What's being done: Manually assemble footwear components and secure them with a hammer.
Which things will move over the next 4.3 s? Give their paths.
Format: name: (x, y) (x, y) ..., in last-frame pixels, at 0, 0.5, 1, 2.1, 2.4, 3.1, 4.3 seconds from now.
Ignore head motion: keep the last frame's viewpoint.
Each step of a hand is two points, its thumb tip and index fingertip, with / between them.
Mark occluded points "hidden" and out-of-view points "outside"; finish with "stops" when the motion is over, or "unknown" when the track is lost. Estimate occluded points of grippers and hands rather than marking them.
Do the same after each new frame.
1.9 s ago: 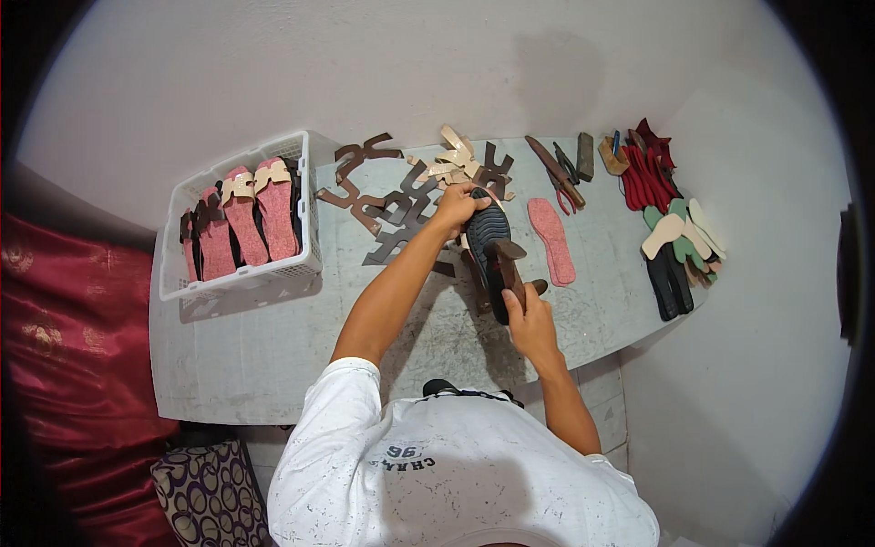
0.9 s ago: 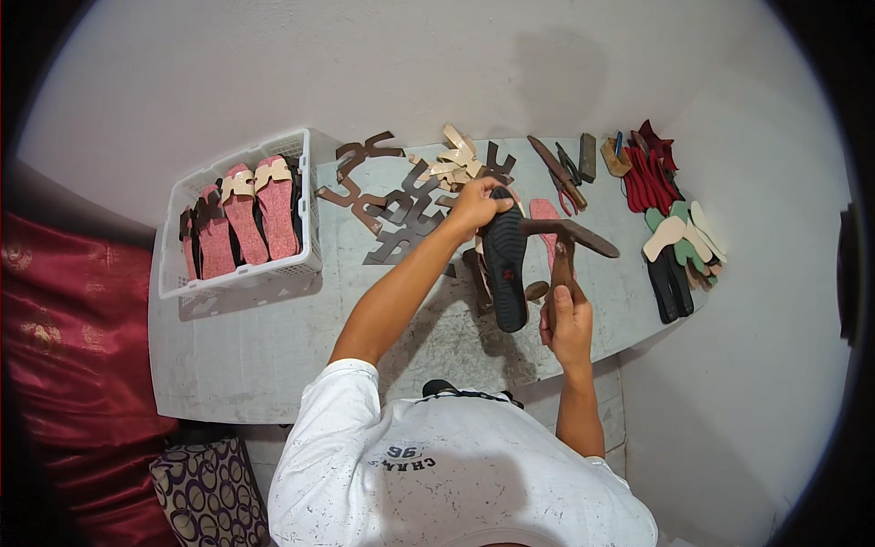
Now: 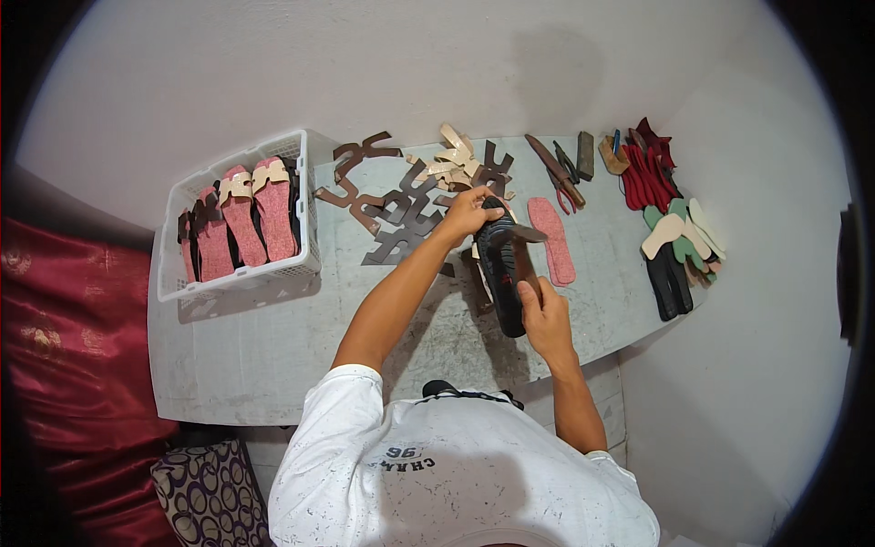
wooden-handled hammer: (524, 260) (520, 251) (521, 241) (534, 267) (525, 288) (537, 283) (546, 282)
pink sandal with black sole and cream strap: (500, 268) (502, 268) (502, 269) (503, 270) (500, 261) (504, 268) (498, 288)
left hand: (500, 213)/(498, 205) (498, 211)/(494, 204) (497, 212)/(493, 204) (499, 212)/(493, 207) (497, 212)/(493, 206) (499, 212)/(494, 207) (504, 235)/(505, 227)
right hand: (519, 285)/(526, 296) (525, 275)/(532, 284) (523, 261)/(529, 276) (534, 289)/(537, 297) (520, 308)/(531, 292) (533, 305)/(536, 308) (547, 303)/(543, 317)

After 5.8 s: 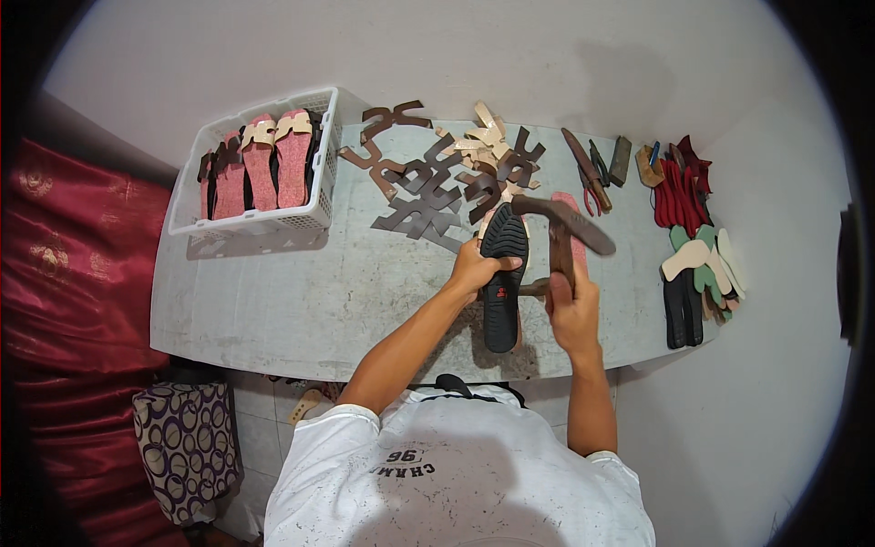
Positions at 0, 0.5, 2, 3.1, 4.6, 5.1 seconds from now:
wooden-handled hammer: (561, 246) (559, 243) (553, 248) (565, 247) (530, 271) (530, 274)
left hand: (517, 264)/(512, 250) (518, 265)/(513, 249) (516, 262)/(510, 248) (517, 265)/(510, 251) (510, 209)/(511, 213) (507, 209)/(509, 212)
right hand: (544, 271)/(546, 280) (543, 267)/(546, 279) (550, 272)/(552, 283) (553, 278)/(552, 292) (528, 294)/(535, 302) (532, 297)/(536, 302)

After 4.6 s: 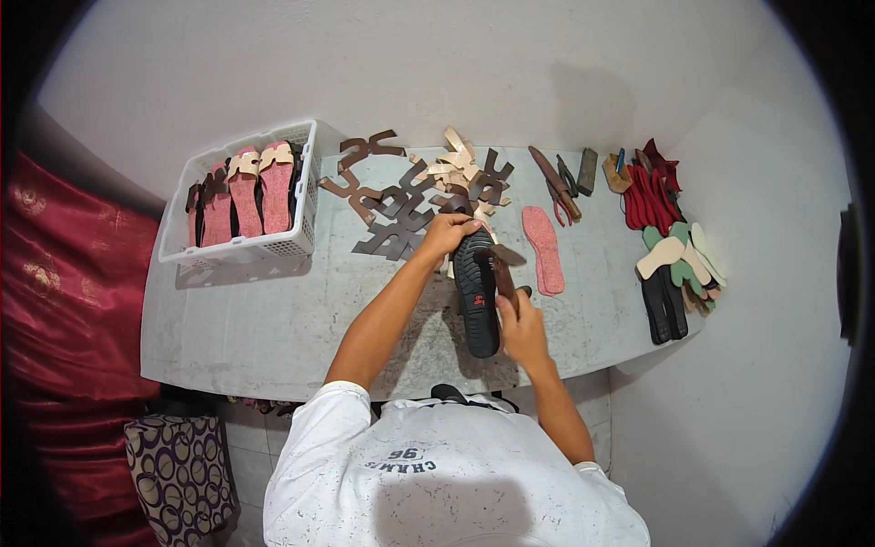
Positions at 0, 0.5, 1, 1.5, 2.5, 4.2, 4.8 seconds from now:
wooden-handled hammer: (503, 278) (503, 279) (544, 256) (499, 289) (505, 314) stops
pink sandal with black sole and cream strap: (476, 289) (479, 290) (485, 288) (485, 288) (481, 279) (271, 260) (197, 189)
left hand: (479, 222)/(482, 226) (477, 223)/(479, 226) (477, 219)/(478, 223) (475, 221)/(477, 224) (453, 295)/(452, 301) (319, 296)/(303, 275) (233, 223)/(230, 212)
right hand: (503, 297)/(511, 305) (506, 299)/(512, 305) (539, 279)/(544, 290) (497, 304)/(512, 298) (476, 242)/(477, 230) (358, 194)/(353, 183) (260, 133)/(259, 123)

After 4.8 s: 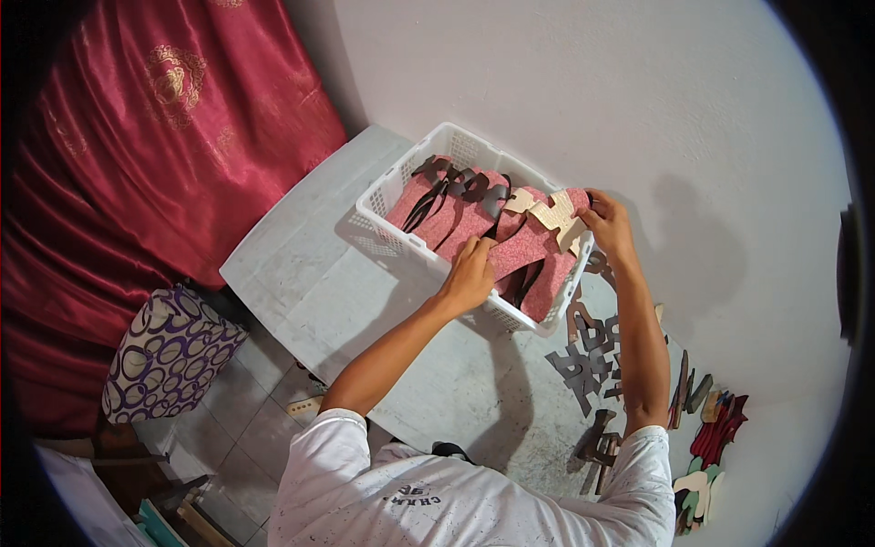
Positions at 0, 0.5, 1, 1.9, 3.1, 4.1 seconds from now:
pink sandal with black sole and cream strap: (533, 238) (433, 181) (422, 194) (426, 193) (436, 194) (436, 194)
pink insole: (652, 426) (652, 426) (652, 426) (652, 426) (642, 436) (628, 413)
left hand: (488, 260)/(490, 244) (402, 201)/(405, 190) (393, 213)/(394, 209) (412, 227)/(414, 225) (660, 443)/(661, 438) (646, 442)/(638, 429)
right hand: (580, 208)/(579, 192) (474, 143)/(473, 130) (449, 163)/(450, 154) (449, 171)/(452, 166) (649, 465)/(650, 460) (628, 455)/(642, 454)

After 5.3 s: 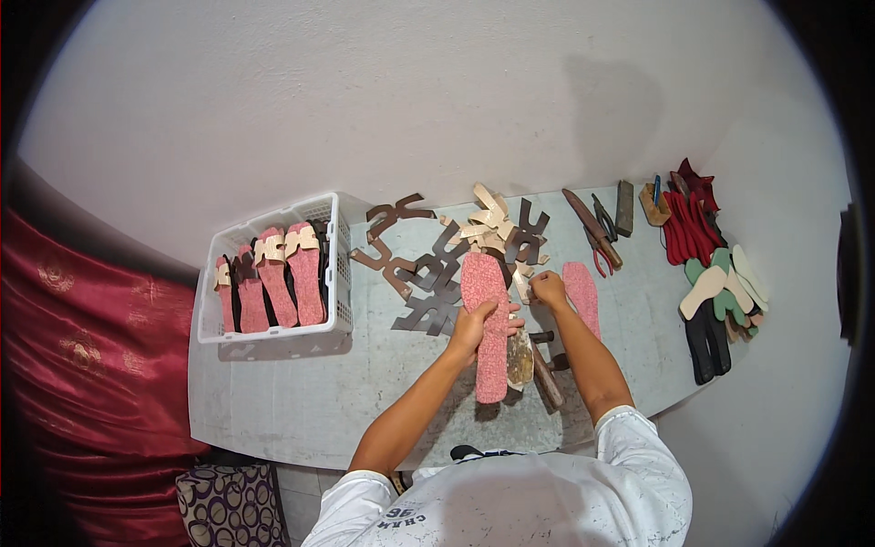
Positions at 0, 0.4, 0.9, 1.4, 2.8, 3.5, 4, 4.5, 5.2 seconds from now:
pink insole: (488, 325) (483, 328) (481, 324) (487, 326) (513, 374) (517, 371) (528, 359) (523, 388) (517, 374)
cream H-shaped strap: (524, 280) (517, 275) (501, 213) (572, 229) (526, 324) (533, 328) (543, 320) (543, 352) (529, 340)
left hand: (488, 299)/(499, 295) (490, 300)/(501, 298) (483, 295)/(495, 293) (491, 304)/(498, 293) (527, 343)/(542, 337) (532, 334)/(544, 329) (526, 325)/(522, 320) (540, 344)/(530, 318) (525, 336)/(517, 326)
right hand: (523, 279)/(526, 280) (522, 266)/(524, 269) (523, 201)/(522, 204) (592, 210)/(587, 218) (571, 327)/(568, 319) (558, 340)/(570, 297) (559, 330)/(565, 301) (549, 350)/(550, 328) (540, 339)/(560, 311)

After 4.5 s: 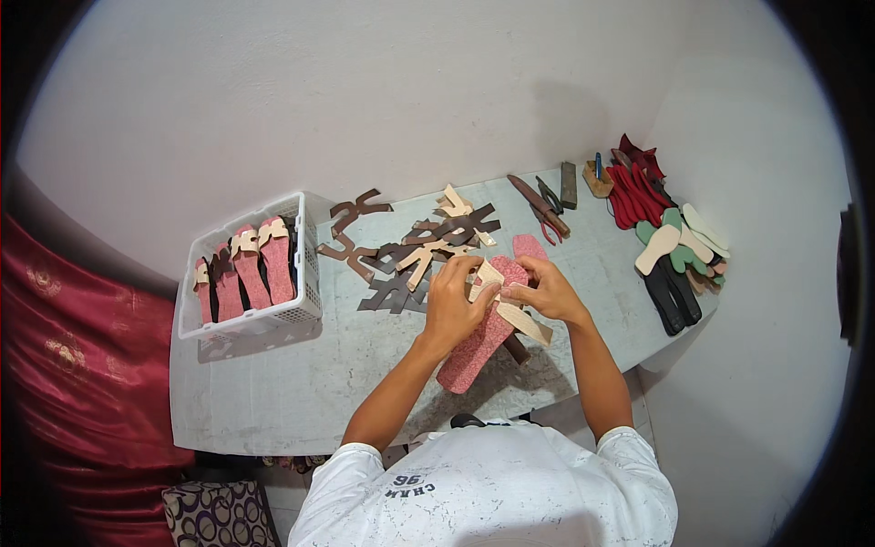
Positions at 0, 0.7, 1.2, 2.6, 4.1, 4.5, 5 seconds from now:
pink insole: (484, 330) (477, 318) (481, 303) (471, 328) (473, 334) (480, 316) (480, 300)
cream H-shaped strap: (500, 297) (486, 287) (477, 273) (492, 301) (490, 301) (482, 281) (471, 261)
left hand: (495, 286)/(482, 263) (481, 283)/(473, 276) (468, 271)/(454, 268) (490, 289)/(476, 268) (488, 303)/(488, 288) (480, 285)/(480, 273) (467, 269)/(465, 257)
right hand: (505, 293)/(505, 275) (495, 282)/(509, 254) (497, 270)/(503, 253) (496, 297)/(494, 292) (493, 298)/(492, 292) (495, 280)/(513, 264) (496, 277)/(498, 266)

